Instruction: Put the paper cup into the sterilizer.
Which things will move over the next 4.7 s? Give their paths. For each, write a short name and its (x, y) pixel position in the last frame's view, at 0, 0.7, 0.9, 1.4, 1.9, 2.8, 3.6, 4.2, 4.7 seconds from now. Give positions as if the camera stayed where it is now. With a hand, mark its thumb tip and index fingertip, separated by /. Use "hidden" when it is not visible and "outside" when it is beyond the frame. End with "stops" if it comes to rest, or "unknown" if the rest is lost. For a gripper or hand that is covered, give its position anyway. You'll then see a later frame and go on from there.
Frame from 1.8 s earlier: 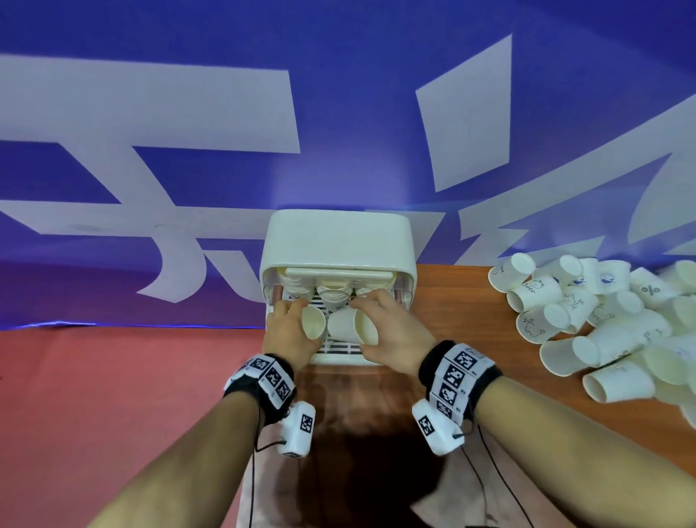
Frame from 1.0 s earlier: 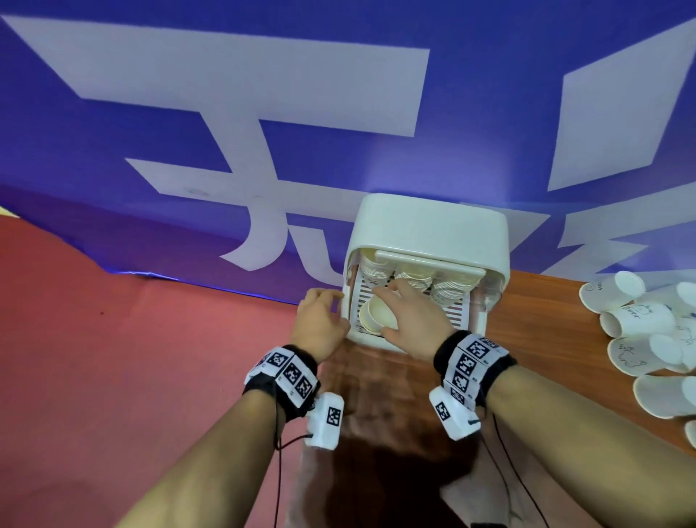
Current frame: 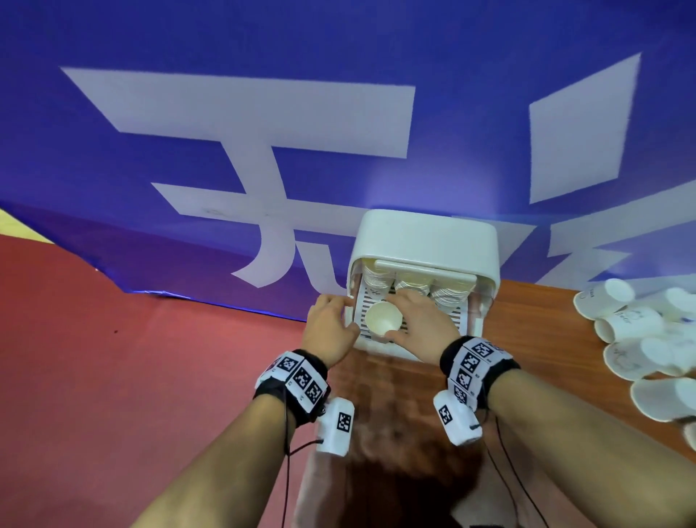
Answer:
white paper cup with smiley face: (663, 398) (663, 398) (663, 398) (663, 398) (672, 406) (650, 396) (603, 378) (456, 358) (368, 324)
white paper cup with doodle: outside outside outside outside outside outside (674, 398) (517, 357) (433, 322)
left hand: (354, 326)/(353, 303) (615, 371)/(614, 341) outside outside outside outside/(671, 396) (660, 389)/(604, 358) (500, 362)/(462, 353) (395, 335)/(357, 303)
right hand: (384, 333)/(386, 298) (687, 388)/(678, 357) outside outside outside outside outside (561, 358)/(551, 324) (450, 329)/(455, 296)

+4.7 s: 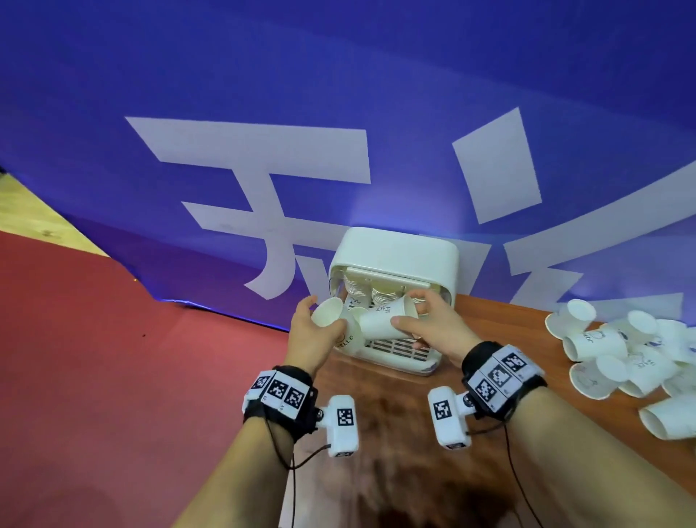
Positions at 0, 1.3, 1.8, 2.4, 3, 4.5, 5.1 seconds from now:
white paper cup with smiley face: (335, 319) (362, 323) (360, 323) hidden hidden hidden hidden
white paper cup with doodle: (387, 319) (401, 320) (389, 315) (358, 318) (356, 324) (344, 322) (344, 322)
left hand: (345, 322)/(323, 298) (370, 334)/(355, 303) (367, 337)/(359, 305) (306, 325)/(308, 310) (302, 324)/(305, 310) outside/(695, 388) (672, 412)/(668, 391)
right hand: (391, 320)/(401, 295) (397, 329)/(409, 297) (383, 325)/(399, 289) (348, 331)/(354, 296) (344, 337)/(353, 304) outside outside

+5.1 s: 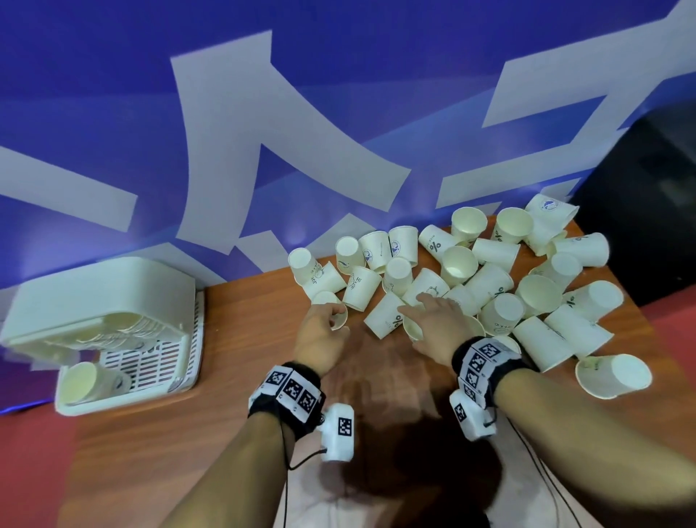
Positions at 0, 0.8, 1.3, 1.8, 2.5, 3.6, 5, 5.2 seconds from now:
white paper cup with small mark: (385, 316) (400, 313) (394, 313) (278, 297) (47, 377) (63, 377) hidden hidden
white paper cup with bear drawing: (414, 324) (465, 302) (462, 303) (330, 278) (108, 350) (101, 357) (81, 377) (88, 376)
left hand: (345, 329)/(344, 310) (409, 328)/(394, 283) (402, 324)/(385, 285) (293, 316)/(266, 283) (54, 392)/(17, 369) (64, 390)/(40, 367) (5, 425)/(5, 405) (2, 428)/(4, 408)
right hand: (412, 339)/(399, 302) (474, 300)/(483, 270) (469, 302)/(480, 271) (324, 282)/(336, 248) (65, 372)/(85, 326) (62, 382)/(67, 335) (39, 403)/(33, 363) (47, 403)/(44, 364)

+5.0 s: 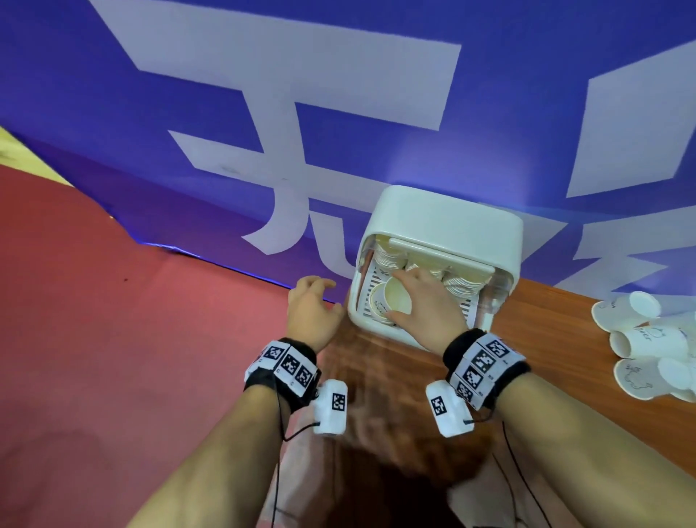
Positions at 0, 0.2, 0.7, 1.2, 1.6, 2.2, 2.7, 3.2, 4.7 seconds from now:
white paper cup with bear drawing: (393, 298) (386, 297) (383, 297) (382, 297) (374, 297) stops
white paper cup with doodle: (650, 377) (650, 377) (650, 377) (650, 377) (650, 377) (650, 377) (652, 377) (630, 375) (668, 355)
left hand: (335, 307)/(333, 287) (330, 308)/(329, 288) (324, 307)/(324, 289) (334, 311)/(334, 290) (459, 316)/(459, 293) (693, 378)/outside outside outside/(683, 359) outside
right hand: (387, 310)/(391, 269) (379, 310)/(384, 271) (374, 313)/(382, 276) (382, 306)/(388, 270) (511, 327)/(510, 289) outside outside outside outside

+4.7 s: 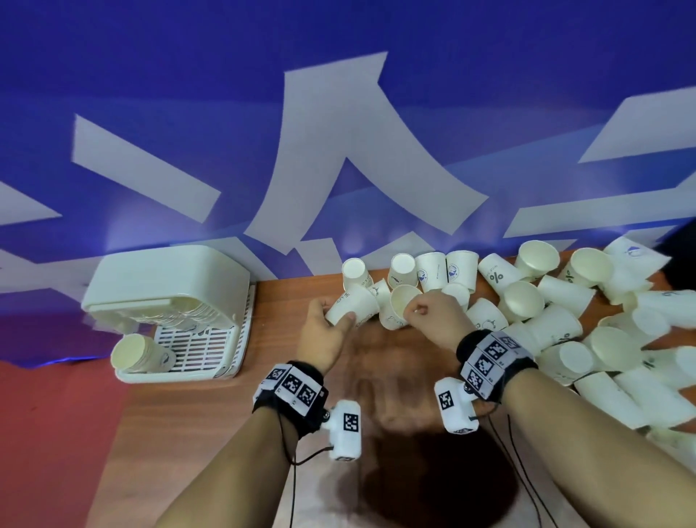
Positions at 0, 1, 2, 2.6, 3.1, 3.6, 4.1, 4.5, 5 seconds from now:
white paper cup with doodle: (352, 307) (196, 331) (83, 357) (114, 348) (128, 350) (111, 358) hidden hidden hidden
white paper cup with doodle: (398, 306) (215, 338) (120, 347) (132, 348) (131, 351) (107, 349) (110, 354) (127, 352) (129, 352)
left hand: (354, 313)/(339, 303) (185, 344)/(162, 310) (78, 374)/(51, 347) (117, 360)/(103, 334) (128, 365)/(118, 338) (99, 371)/(98, 352) (60, 385)/(63, 367) (51, 395)/(54, 376) (73, 372)/(77, 351)
right hand: (406, 314)/(407, 319) (208, 344)/(231, 345) (103, 365)/(103, 319) (114, 364)/(115, 322) (120, 369)/(119, 326) (100, 367)/(96, 324) (100, 375)/(95, 338) (118, 372)/(117, 337) (121, 364)/(129, 337)

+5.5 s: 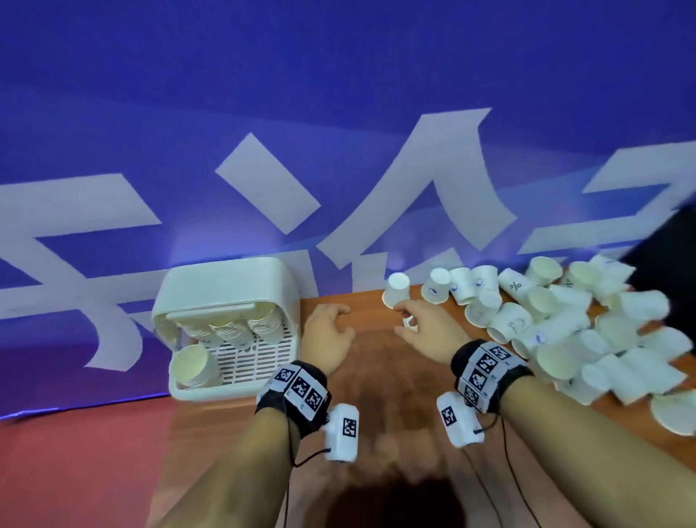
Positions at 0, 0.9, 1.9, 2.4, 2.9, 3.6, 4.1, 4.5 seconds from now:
white paper cup with lettering: (410, 322) (438, 319) (431, 303) (412, 315) (410, 316) (341, 324) (231, 352) (172, 367)
white paper cup with line drawing: (483, 308) (483, 308) (479, 309) (474, 315) (465, 301) (369, 303) (267, 341) (225, 347)
left hand: (348, 330)/(350, 311) (449, 326)/(444, 304) (445, 316)/(439, 290) (430, 319)/(411, 296) (437, 320)/(407, 297) (363, 323)/(333, 303) (233, 359)/(222, 331) (165, 374)/(141, 353)
right hand: (395, 328)/(394, 309) (507, 303)/(501, 288) (487, 306)/(477, 280) (485, 310)/(475, 297) (477, 301)/(473, 282) (381, 304)/(384, 279) (251, 338)/(258, 321) (206, 347)/(219, 337)

